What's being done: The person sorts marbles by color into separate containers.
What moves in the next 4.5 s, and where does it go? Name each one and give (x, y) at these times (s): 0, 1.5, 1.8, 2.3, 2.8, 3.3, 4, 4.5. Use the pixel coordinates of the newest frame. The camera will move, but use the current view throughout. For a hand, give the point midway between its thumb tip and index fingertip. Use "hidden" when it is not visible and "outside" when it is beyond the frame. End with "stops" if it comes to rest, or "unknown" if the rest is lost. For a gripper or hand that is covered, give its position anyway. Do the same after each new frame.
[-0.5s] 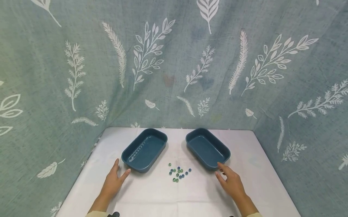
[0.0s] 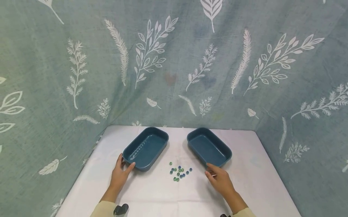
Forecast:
blue glass marble: (191, 169) (191, 169) (191, 169) (189, 169) (188, 168) (184, 162) (176, 153) (170, 150)
right hand: (199, 167) (185, 166) (184, 166) (182, 170) (182, 167) (177, 161) (168, 154) (162, 151)

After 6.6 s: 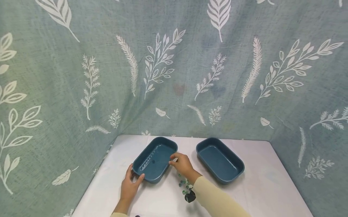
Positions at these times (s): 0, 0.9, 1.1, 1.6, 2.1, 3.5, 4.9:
blue glass marble: (195, 186) (195, 186) (195, 186) (195, 186) (195, 186) (195, 183) (179, 165)
right hand: (163, 160) (180, 172) (184, 173) (189, 179) (188, 184) (187, 183) (172, 165)

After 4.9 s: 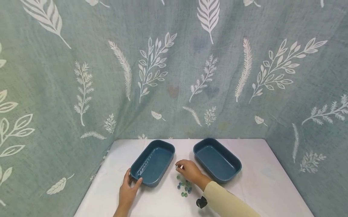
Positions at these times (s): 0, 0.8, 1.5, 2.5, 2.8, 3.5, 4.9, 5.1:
blue glass marble: (177, 167) (168, 160) (164, 162) (155, 166) (152, 168) stops
right hand: (169, 167) (160, 160) (156, 163) (158, 167) (161, 171) (177, 178) (184, 187) (183, 186)

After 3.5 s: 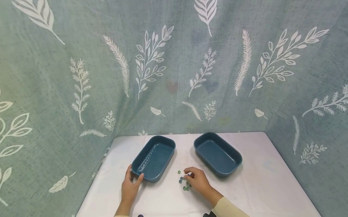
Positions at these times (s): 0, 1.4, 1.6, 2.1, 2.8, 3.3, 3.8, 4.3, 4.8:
blue glass marble: (191, 183) (191, 183) (190, 183) (191, 182) (190, 179) (184, 171) (174, 161) (168, 159) (168, 163)
right hand: (178, 173) (185, 182) (184, 181) (184, 181) (183, 179) (178, 171) (167, 160) (161, 158) (161, 162)

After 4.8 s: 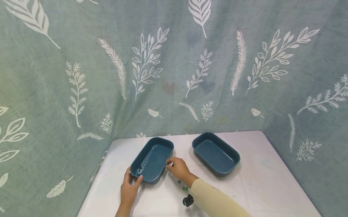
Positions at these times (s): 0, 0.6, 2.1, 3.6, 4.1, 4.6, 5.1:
blue glass marble: (167, 165) (162, 162) (158, 174) hidden hidden hidden hidden
blue glass marble: hidden hidden hidden (187, 175) (186, 174) (186, 171) (187, 165)
right hand: (160, 164) (156, 162) (173, 166) (180, 176) (179, 174) (180, 171) (181, 165)

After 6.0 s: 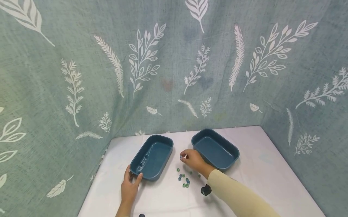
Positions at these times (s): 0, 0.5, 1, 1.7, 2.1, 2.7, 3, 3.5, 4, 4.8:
blue glass marble: (181, 157) (176, 156) (172, 155) (167, 156) (165, 156) (153, 156) stops
right hand: (174, 157) (169, 157) (164, 156) (160, 157) (159, 156) (160, 157) (161, 157) (170, 158) (177, 163) (182, 178)

